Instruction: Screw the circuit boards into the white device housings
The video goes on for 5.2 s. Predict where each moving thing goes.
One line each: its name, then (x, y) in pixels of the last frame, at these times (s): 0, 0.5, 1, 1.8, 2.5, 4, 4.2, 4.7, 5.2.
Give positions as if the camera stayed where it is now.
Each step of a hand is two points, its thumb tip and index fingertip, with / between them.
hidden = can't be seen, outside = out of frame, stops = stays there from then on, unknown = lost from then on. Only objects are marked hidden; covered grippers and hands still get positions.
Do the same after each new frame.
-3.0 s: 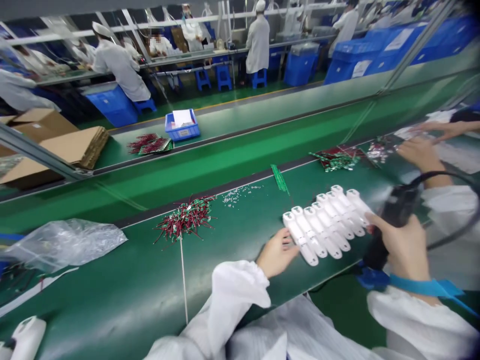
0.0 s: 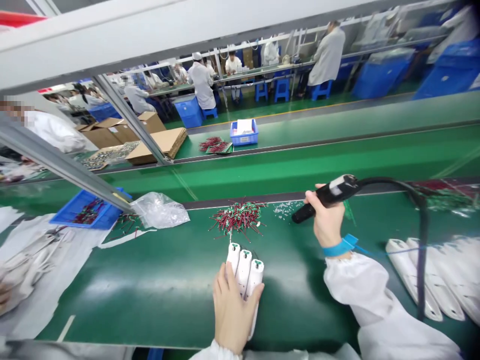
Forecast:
black electric screwdriver: (325, 197) (332, 192) (356, 207) (356, 214) (351, 213) (357, 212) (357, 212) (349, 214) (349, 216)
white device housing: (230, 270) (261, 287) (270, 287) stops
white device housing: (241, 277) (276, 292) (286, 290) stops
white device housing: (253, 293) (295, 291) stops
left hand: (254, 284)/(231, 261) (270, 308)/(259, 274) (288, 273)/(290, 264) (289, 275)/(291, 279) (299, 279)/(303, 273) (299, 279)/(307, 285) (302, 282)/(310, 290) (298, 277)/(299, 286) (301, 279)/(297, 288)
right hand: (307, 192)/(316, 186) (312, 187)/(320, 182) (338, 204)/(337, 196) (344, 209)/(344, 198) (312, 221)/(318, 209) (328, 221)/(330, 208) (329, 219)/(330, 207) (315, 221)/(323, 211) (317, 225)/(322, 212)

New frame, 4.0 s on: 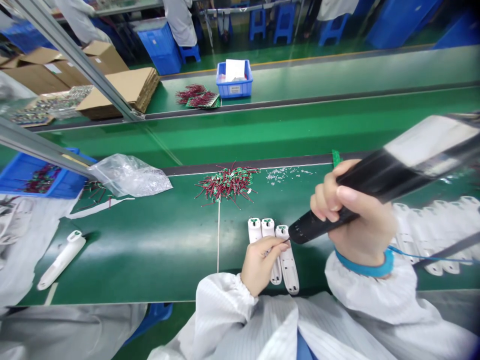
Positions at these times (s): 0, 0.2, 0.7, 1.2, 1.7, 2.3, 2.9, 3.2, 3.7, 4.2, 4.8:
black electric screwdriver: (379, 180) (376, 180) (367, 181) (366, 184) (324, 179) (307, 181) (325, 152) (316, 155) (374, 176) (372, 180) (356, 182)
white device housing: (257, 249) (257, 249) (257, 249) (257, 249) (257, 249) (257, 249) (257, 251) (257, 260) stops
left hand: (285, 243)/(292, 247) (288, 245)/(294, 251) (284, 241)/(284, 248) (287, 242)/(282, 249) (298, 262)/(296, 258) (293, 268)/(297, 260) (256, 232)/(247, 209) (267, 243)/(257, 217) (275, 238)/(273, 222) (272, 236)/(279, 238) (270, 236)/(279, 236)
right hand: (336, 190)/(340, 174) (337, 187)/(340, 173) (319, 190)/(330, 178) (321, 195)/(329, 180) (289, 183)/(299, 174) (277, 189)/(283, 181) (300, 148)/(315, 141) (294, 149)/(308, 142) (346, 169)/(351, 156) (345, 177)/(351, 163) (298, 193)/(309, 178)

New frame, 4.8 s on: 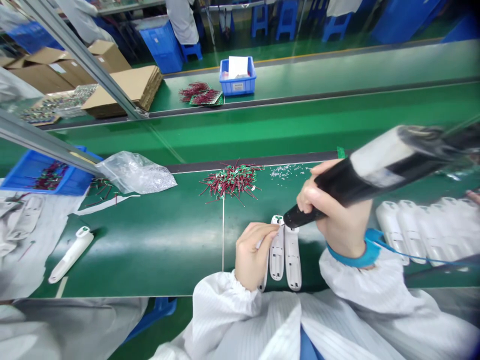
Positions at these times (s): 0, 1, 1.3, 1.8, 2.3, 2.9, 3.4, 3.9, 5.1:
black electric screwdriver: (364, 175) (316, 168) (358, 167) (359, 176) (359, 172) (315, 165) (306, 167) (337, 164) (301, 175)
left hand: (275, 232)/(283, 232) (276, 238)/(285, 241) (271, 235)/(286, 240) (273, 234)/(290, 238) (273, 235)/(288, 236) (276, 235)/(288, 239) (277, 234)/(288, 238) (272, 232)/(284, 237) (266, 253)/(275, 242)
right hand: (304, 188)/(316, 173) (286, 173)/(294, 166) (314, 177)/(323, 164) (314, 189)/(322, 175) (314, 184)/(323, 170) (283, 171)/(290, 163) (276, 173)/(283, 167) (294, 176)/(301, 164) (269, 185)/(277, 174)

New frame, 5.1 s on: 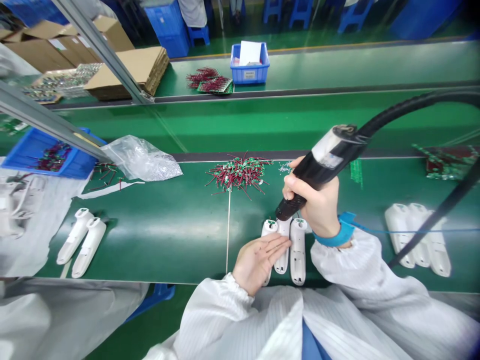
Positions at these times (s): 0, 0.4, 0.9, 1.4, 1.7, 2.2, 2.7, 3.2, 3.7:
black electric screwdriver: (319, 170) (314, 171) (348, 166) (350, 176) (347, 176) (313, 169) (306, 171) (396, 175) (337, 250)
white device housing: (267, 252) (267, 252) (267, 252) (267, 252) (267, 252) (267, 252) (267, 252) (267, 252) (272, 243)
left hand: (270, 247)/(280, 237) (271, 246)/(280, 238) (266, 239)/(279, 234) (266, 231)/(280, 232) (267, 232)/(280, 233) (264, 238)/(279, 238) (266, 240)/(280, 239) (261, 241)/(265, 241) (274, 242)/(266, 238)
right hand: (283, 179)/(291, 167) (280, 179)/(288, 170) (300, 180)/(308, 166) (301, 192)/(307, 177) (300, 192)/(306, 178) (280, 177)/(289, 167) (271, 180)/(280, 171) (348, 178)/(360, 166) (315, 237)/(311, 233)

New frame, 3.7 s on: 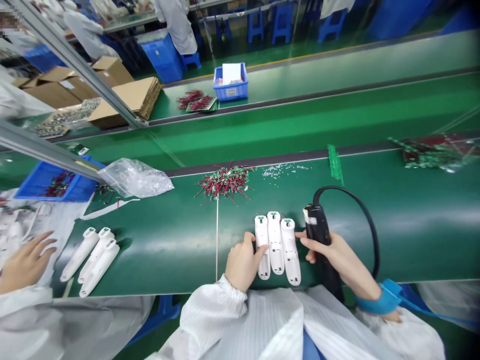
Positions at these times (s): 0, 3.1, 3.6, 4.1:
black electric screwdriver: (323, 248) hidden hidden (318, 226)
white device housing: (263, 247) hidden hidden (366, 212)
white device housing: (79, 255) hidden hidden (244, 236)
white device housing: (95, 256) hidden hidden (256, 242)
white device housing: (100, 268) hidden hidden (272, 258)

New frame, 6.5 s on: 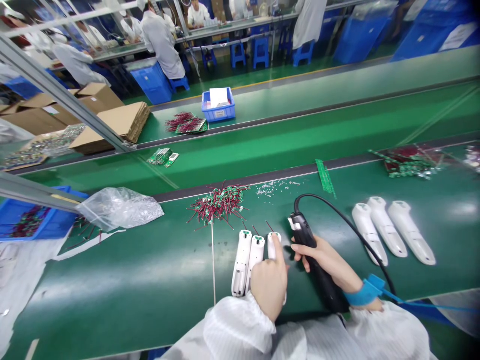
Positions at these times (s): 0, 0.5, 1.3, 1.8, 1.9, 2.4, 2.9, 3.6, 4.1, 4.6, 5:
black electric screwdriver: (317, 261) (317, 261) (318, 261) (321, 252) (332, 235) (336, 163) (312, 165) (362, 186) (361, 186) (366, 182) (364, 182)
white device housing: (241, 263) (241, 263) (241, 263) (241, 263) (241, 263) (243, 263) (253, 266) (252, 271) stops
white device housing: (255, 268) (255, 268) (255, 268) (255, 268) (255, 268) (256, 271) (267, 272) stops
left hand: (285, 269)/(278, 238) (287, 267)/(277, 238) (286, 266)/(273, 237) (284, 266)/(271, 236) (281, 265)/(270, 235) (236, 259)/(229, 249) (250, 272)/(249, 257) (277, 245)/(277, 237) (273, 244)/(277, 244) (276, 243)/(281, 243) (274, 246)/(281, 248)
right hand: (290, 244)/(292, 241) (290, 244)/(293, 241) (290, 244)/(293, 240) (297, 239)/(299, 234) (307, 225)/(308, 218) (313, 158)/(332, 148) (296, 158)/(308, 152) (344, 179)/(348, 162) (342, 180)/(347, 164) (340, 181)/(344, 164) (333, 186)/(340, 167)

